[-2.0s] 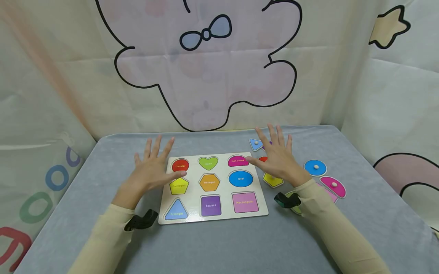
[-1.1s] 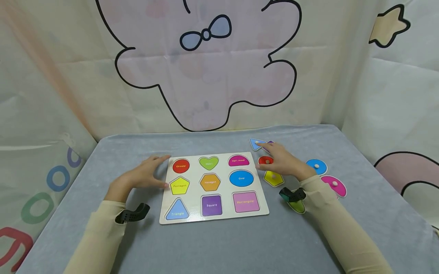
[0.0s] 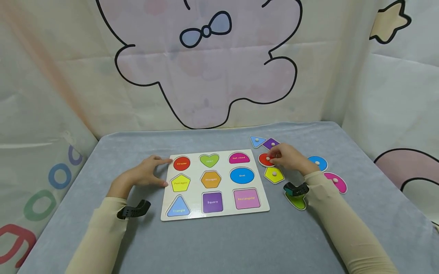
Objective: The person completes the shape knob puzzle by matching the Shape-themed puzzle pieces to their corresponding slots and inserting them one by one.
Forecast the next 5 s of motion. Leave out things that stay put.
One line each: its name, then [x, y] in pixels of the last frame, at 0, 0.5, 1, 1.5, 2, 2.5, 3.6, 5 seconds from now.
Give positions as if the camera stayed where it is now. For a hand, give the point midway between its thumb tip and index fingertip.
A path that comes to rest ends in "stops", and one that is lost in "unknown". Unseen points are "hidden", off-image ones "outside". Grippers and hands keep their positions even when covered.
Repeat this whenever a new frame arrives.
red circle puzzle piece: [267, 160] [266, 158] [260, 156] [250, 155] [238, 155] [225, 156] [202, 159] [181, 161]
right hand: [273, 161] [271, 159] [264, 157] [254, 156] [241, 156] [229, 156] [205, 159] [185, 161]

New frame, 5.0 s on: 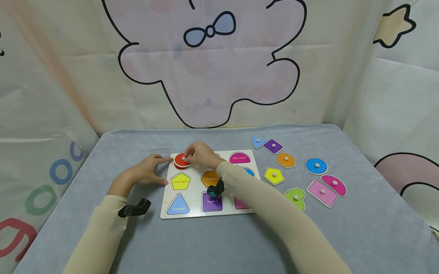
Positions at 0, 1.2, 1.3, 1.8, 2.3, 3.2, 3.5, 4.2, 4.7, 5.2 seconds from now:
right hand: [186, 160] [185, 164] [184, 165] [184, 161] [196, 161] [230, 168] [244, 171] [272, 182] [293, 190] [300, 198]

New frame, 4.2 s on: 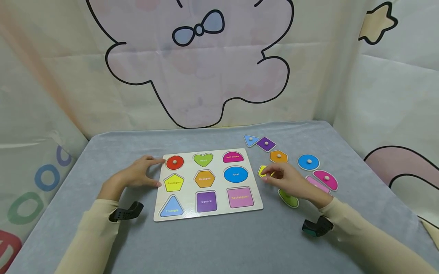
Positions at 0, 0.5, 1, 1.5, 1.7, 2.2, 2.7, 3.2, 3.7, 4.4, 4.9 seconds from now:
green heart puzzle piece: [289, 197] [289, 197] [289, 197] [288, 194] [287, 194] [283, 183] [272, 169] [258, 165] [241, 163] [234, 162] [224, 162]
right hand: [266, 179] [286, 187] [293, 194] [294, 198] [293, 197] [289, 185] [280, 171] [264, 166] [248, 164] [240, 163] [229, 161]

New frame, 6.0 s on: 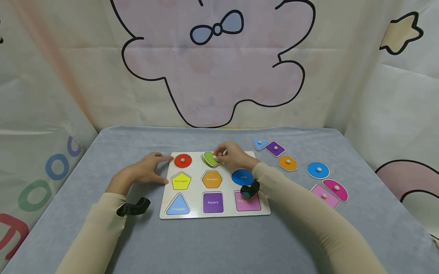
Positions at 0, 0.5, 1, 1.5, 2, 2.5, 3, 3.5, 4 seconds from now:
right hand: [217, 158] [214, 158] [213, 159] [214, 159] [213, 158] [216, 155] [220, 156] [225, 159] [235, 161]

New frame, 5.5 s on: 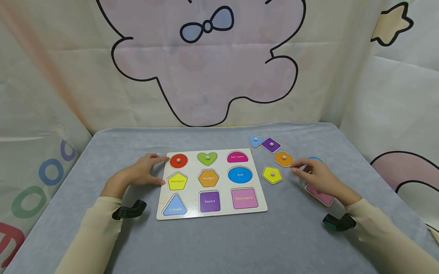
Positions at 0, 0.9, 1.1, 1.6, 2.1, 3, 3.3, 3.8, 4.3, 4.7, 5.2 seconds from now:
magenta half-round puzzle piece: [331, 183] [331, 183] [331, 183] [331, 183] [332, 182] [316, 167] [306, 165] [295, 161] [282, 157] [272, 154] [261, 151]
right hand: [295, 171] [329, 178] [333, 178] [335, 182] [336, 182] [322, 170] [312, 167] [299, 163] [286, 158] [276, 155] [265, 153]

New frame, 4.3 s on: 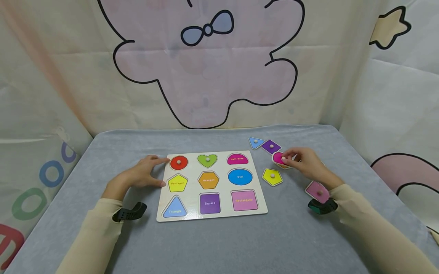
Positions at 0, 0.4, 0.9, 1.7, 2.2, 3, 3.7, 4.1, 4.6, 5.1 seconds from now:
magenta half-round puzzle piece: [282, 158] [272, 155] [261, 153] [247, 155] [241, 155] [237, 158] stops
right hand: [286, 160] [276, 157] [265, 154] [251, 156] [245, 156] [240, 159] [239, 159] [243, 155] [256, 149] [274, 174]

